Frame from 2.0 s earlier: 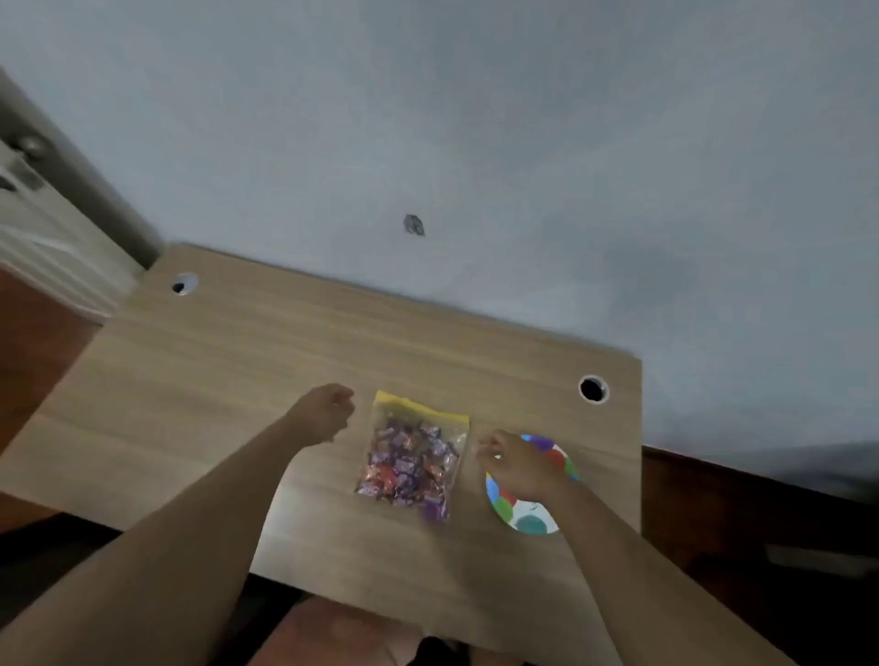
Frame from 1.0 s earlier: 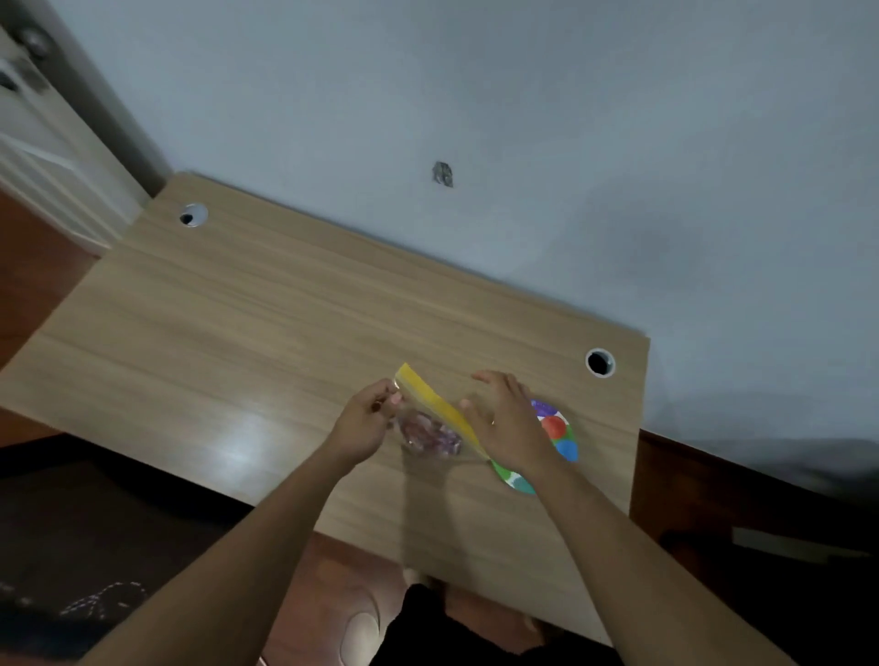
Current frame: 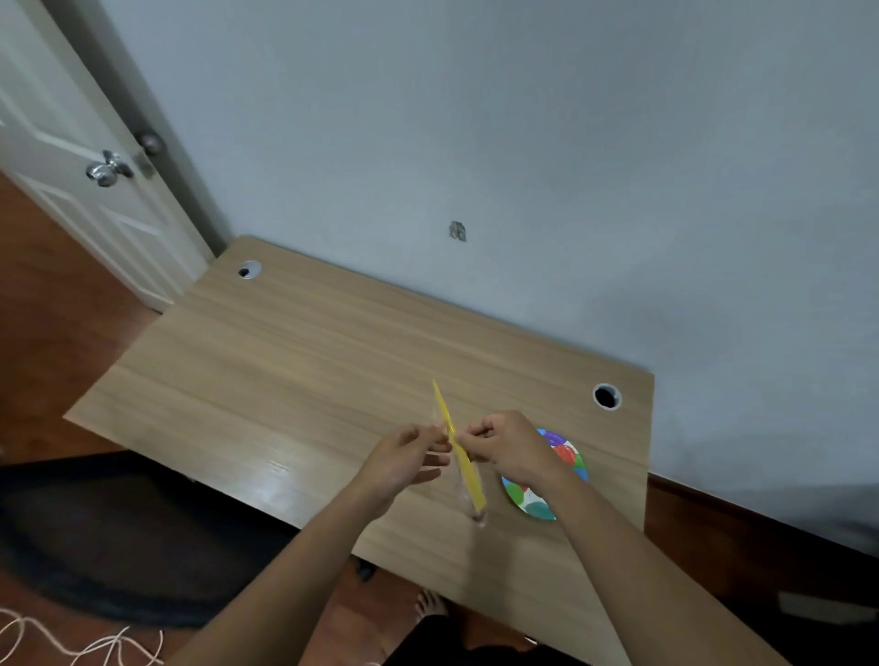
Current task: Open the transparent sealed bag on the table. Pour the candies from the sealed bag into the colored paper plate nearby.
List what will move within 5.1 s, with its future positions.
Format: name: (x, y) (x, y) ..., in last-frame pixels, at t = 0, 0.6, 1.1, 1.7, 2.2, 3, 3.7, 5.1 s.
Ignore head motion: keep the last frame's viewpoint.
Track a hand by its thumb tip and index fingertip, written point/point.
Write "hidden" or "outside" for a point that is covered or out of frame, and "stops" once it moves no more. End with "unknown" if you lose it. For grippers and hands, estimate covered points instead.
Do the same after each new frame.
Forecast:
clear zip bag with yellow seal: (461, 456) (469, 443) (482, 451) (484, 446) (498, 443) (589, 471) (554, 504) (548, 518)
pile of wrapped candies: hidden hidden (477, 485) (478, 478) (499, 446) (584, 508) (552, 533) (554, 496)
left hand: (441, 421)/(447, 443) (456, 426)/(465, 436) (470, 431)/(472, 441) (457, 429)/(465, 437) (453, 456)/(455, 473) (557, 462)/(561, 481) (535, 487)/(535, 497) (538, 514)/(527, 532)
right hand: (456, 439)/(458, 450) (477, 432)/(471, 442) (483, 436)/(490, 443) (517, 426)/(520, 428) (532, 416)/(541, 425) (646, 391)/(611, 411) (563, 505)/(556, 517) (559, 519)/(559, 545)

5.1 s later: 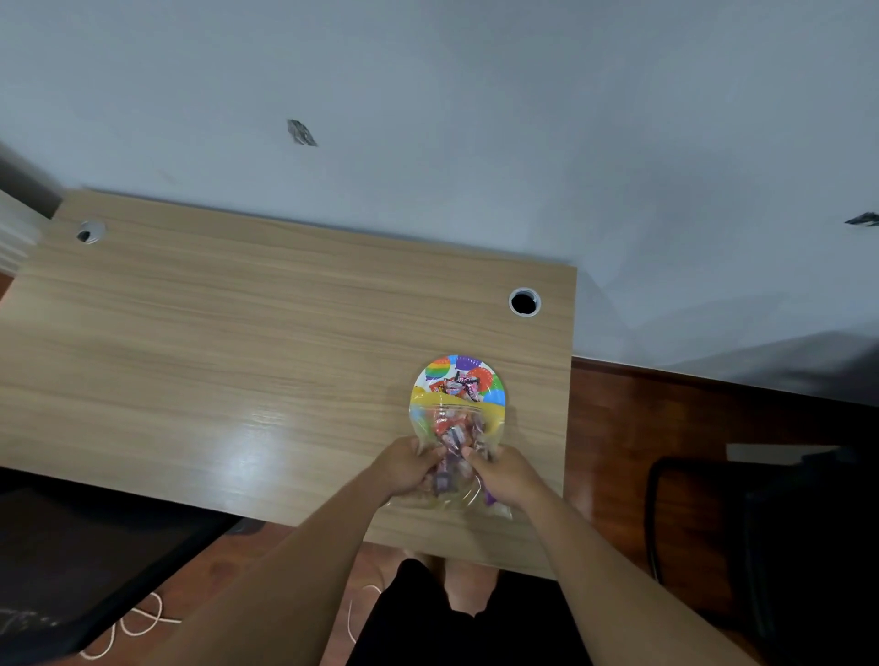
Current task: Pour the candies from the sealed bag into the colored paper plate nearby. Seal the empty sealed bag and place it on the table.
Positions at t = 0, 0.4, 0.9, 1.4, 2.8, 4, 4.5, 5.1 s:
clear zip bag with yellow seal: (455, 450) (454, 454) (455, 454) (456, 446) (453, 381) (436, 351) (450, 366) (436, 350)
pile of wrapped candies: (457, 427) (458, 421) (457, 401) (458, 392) (458, 409) stops
left hand: (443, 449)/(435, 468) (443, 454)/(437, 470) (442, 457)/(439, 479) (440, 453)/(438, 472) (397, 397)/(404, 392) (372, 346)/(367, 352) (381, 353)/(376, 352) (366, 329)/(363, 334)
right hand: (468, 448)/(470, 474) (468, 452)/(477, 483) (466, 456)/(467, 476) (469, 457)/(470, 470) (468, 420)/(474, 416) (378, 360)/(407, 363) (369, 376)/(411, 377) (358, 356)/(388, 361)

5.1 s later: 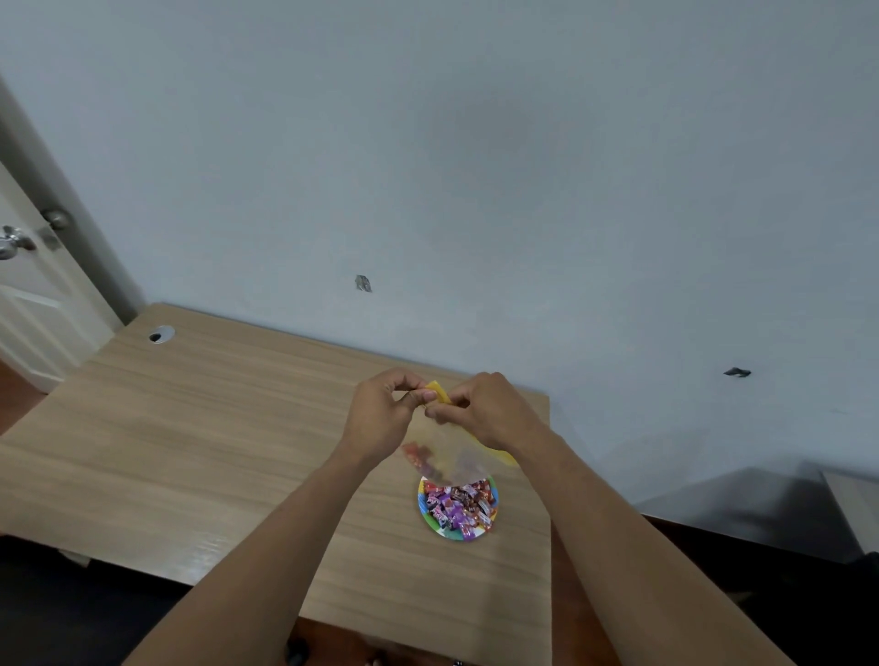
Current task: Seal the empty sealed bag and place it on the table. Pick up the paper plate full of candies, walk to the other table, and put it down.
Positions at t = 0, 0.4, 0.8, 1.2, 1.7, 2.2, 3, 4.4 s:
clear zip bag with yellow seal: (448, 442) (424, 420) (409, 412) (392, 434) (339, 485) (335, 473) stops
colorful paper plate: (459, 501) (459, 501) (459, 501) (459, 501) (459, 501) (459, 501) (459, 501) (565, 515)
pile of wrapped candies: (459, 504) (459, 504) (459, 504) (459, 504) (459, 504) (459, 504) (459, 504) (571, 515)
left hand: (428, 395)/(427, 397) (399, 370)/(396, 375) (360, 363)/(358, 370) (348, 381)/(347, 391) (298, 435)/(294, 444) (283, 416)/(260, 412) (418, 477)/(418, 475) (530, 486)/(533, 495)
right hand: (427, 406)/(440, 416) (440, 412)/(456, 423) (442, 419)/(468, 433) (429, 428)/(457, 444) (391, 491)/(389, 506) (406, 464)/(401, 462) (503, 511)/(501, 515) (617, 547)/(610, 550)

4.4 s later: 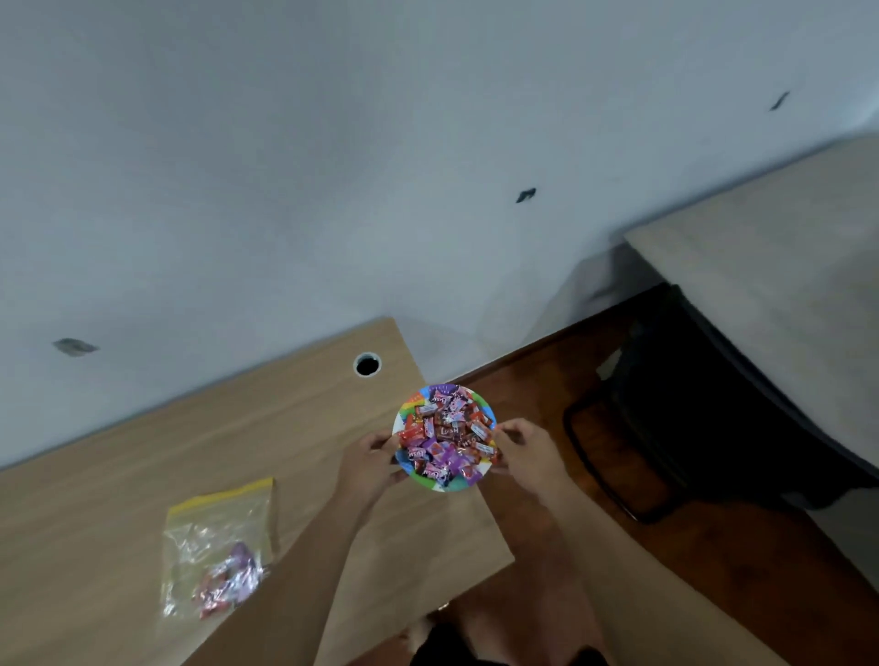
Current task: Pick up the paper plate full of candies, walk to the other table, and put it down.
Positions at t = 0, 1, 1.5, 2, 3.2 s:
colorful paper plate: (445, 437) outside outside outside outside
pile of wrapped candies: (446, 437) outside outside outside outside
left hand: (398, 439)/(406, 443) (816, 562)/(814, 562) outside outside outside
right hand: (497, 433)/(495, 438) outside outside outside outside

